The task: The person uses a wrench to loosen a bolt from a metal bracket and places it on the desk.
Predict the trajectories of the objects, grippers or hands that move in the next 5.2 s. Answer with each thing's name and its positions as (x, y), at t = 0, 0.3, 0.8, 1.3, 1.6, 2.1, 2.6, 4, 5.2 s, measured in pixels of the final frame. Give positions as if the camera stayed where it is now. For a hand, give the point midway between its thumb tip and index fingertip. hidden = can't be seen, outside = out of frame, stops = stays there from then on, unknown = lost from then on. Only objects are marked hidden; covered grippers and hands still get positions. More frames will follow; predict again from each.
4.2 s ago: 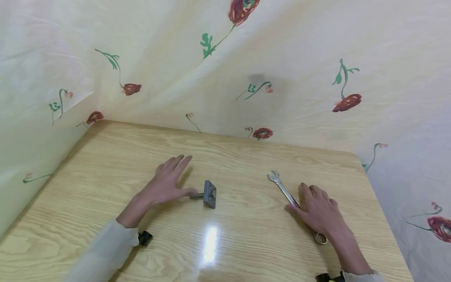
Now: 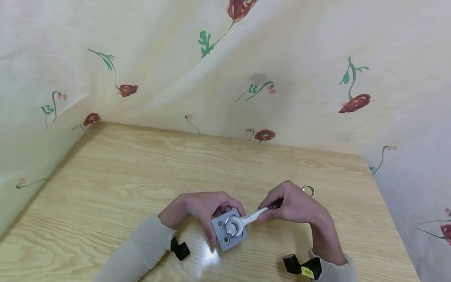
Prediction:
silver combination wrench: (272, 208) (278, 203) (286, 182) (275, 185) (266, 185) (282, 192) (272, 212) (269, 187) (274, 214)
square gray metal bracket: (229, 230) (230, 225) (227, 177) (224, 169) (223, 169) (233, 190) (234, 239) (226, 172) (237, 245)
silver hex bolt: (231, 229) (231, 224) (229, 175) (226, 167) (226, 166) (236, 189) (237, 239) (228, 171) (240, 246)
left hand: (237, 232) (237, 228) (240, 180) (236, 169) (235, 168) (246, 193) (241, 243) (237, 173) (244, 250)
right hand: (266, 217) (274, 211) (280, 183) (269, 184) (260, 185) (271, 194) (270, 223) (263, 187) (271, 226)

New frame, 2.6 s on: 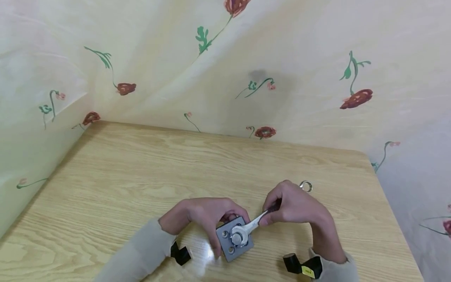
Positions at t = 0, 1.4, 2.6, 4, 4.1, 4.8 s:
silver combination wrench: (273, 210) (269, 186) (274, 212) (307, 189) (308, 190) (312, 194)
square gray metal bracket: (235, 238) (225, 171) (238, 244) (216, 182) (213, 178) (202, 168)
silver hex bolt: (237, 238) (228, 169) (240, 245) (219, 181) (216, 177) (205, 166)
left hand: (242, 242) (237, 171) (245, 249) (227, 187) (224, 182) (212, 171)
right hand: (270, 222) (264, 186) (272, 224) (299, 190) (300, 190) (305, 190)

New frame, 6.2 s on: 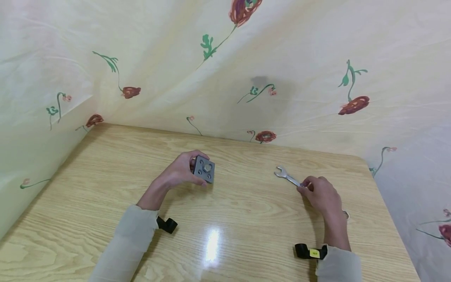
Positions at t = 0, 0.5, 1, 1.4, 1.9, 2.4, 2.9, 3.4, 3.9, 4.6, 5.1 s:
square gray metal bracket: (204, 169) (205, 170) (217, 174) (223, 176) (224, 177) (225, 177) stops
silver hex bolt: (207, 168) (209, 168) (220, 173) (225, 175) (229, 176) (230, 177) stops
left hand: (215, 172) (216, 173) (227, 177) (234, 178) (236, 177) (237, 179) stops
right hand: (308, 188) (309, 188) (295, 175) (259, 179) (238, 179) (237, 179) (236, 180) (237, 182) (237, 179) (237, 185) (236, 179)

